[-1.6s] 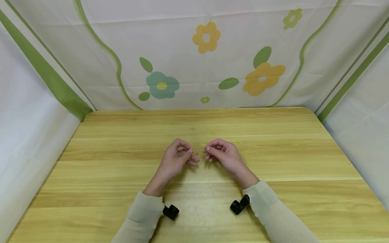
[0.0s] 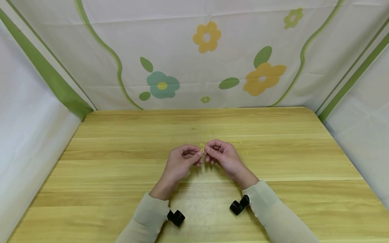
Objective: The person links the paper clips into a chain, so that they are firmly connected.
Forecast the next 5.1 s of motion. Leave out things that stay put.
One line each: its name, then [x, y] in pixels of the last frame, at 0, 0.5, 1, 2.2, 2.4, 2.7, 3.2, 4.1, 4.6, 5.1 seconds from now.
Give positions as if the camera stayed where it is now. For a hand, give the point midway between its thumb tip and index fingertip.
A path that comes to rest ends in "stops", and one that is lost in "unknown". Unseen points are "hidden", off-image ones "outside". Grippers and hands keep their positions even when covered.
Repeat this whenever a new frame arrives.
yellow paper clip: [202, 151] [200, 149] [200, 150] [194, 157] [194, 157] [194, 158] [195, 159] stops
yellow paper clip: [203, 147] [203, 148] [205, 146] [195, 147] [196, 147] [197, 147] [197, 149] [197, 150] stops
yellow paper clip: hidden hidden hidden [218, 151] [218, 151] [218, 151] [218, 151] [218, 151] [217, 147] [210, 149]
left hand: [202, 154] [201, 152] [198, 153] [194, 149] [196, 150] [196, 151] [197, 152] stops
right hand: [205, 150] [205, 150] [208, 147] [220, 151] [221, 152] [221, 153] [220, 153] [221, 153] [218, 148] [210, 149]

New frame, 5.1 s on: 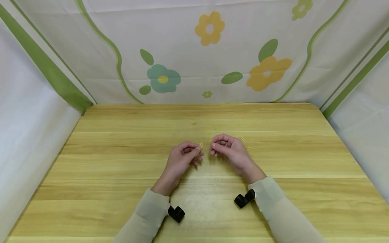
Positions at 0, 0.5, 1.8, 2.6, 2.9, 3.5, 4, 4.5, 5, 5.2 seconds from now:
yellow paper clip: [211, 146] [210, 144] [207, 147] [205, 148] [204, 148] [204, 148] [204, 151] [204, 147] stops
right hand: [211, 145] [210, 147] [208, 150] [207, 150] [206, 150] [206, 151] [205, 153] [206, 149] stops

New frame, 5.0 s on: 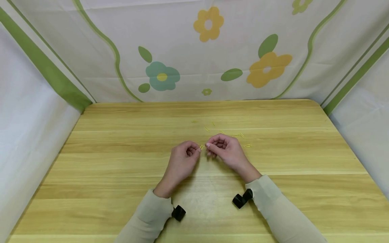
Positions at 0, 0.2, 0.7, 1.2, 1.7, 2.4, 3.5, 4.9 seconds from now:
right hand: [207, 146] [207, 146] [207, 145] [207, 146] [206, 149] [206, 144] [209, 145] [250, 148]

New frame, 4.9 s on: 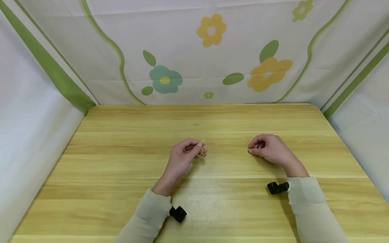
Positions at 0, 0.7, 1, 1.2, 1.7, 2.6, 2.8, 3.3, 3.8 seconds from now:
yellow paper clip: [202, 142] [204, 144] [204, 145] [205, 145] [208, 148] stops
yellow paper clip: [248, 149] [233, 146] [222, 145] [220, 144] [216, 146] [214, 148] stops
left hand: [204, 146] [203, 148] [205, 149] [205, 149] [208, 153] [210, 156] [210, 156] [211, 157] [209, 154]
right hand: [251, 150] [234, 148] [223, 147] [222, 146] [218, 148] [215, 150] stops

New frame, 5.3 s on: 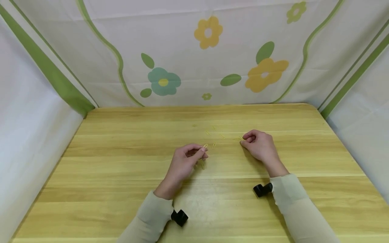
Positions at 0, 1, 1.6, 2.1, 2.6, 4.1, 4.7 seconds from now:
yellow paper clip: [205, 146] [204, 146] [205, 146] [207, 147] [207, 148] [210, 153] [211, 152]
yellow paper clip: [241, 140] [233, 139] [224, 140] [220, 142] [217, 145] [213, 151] [214, 151]
right hand: [243, 141] [236, 139] [227, 142] [223, 142] [220, 146] [214, 150] [213, 153]

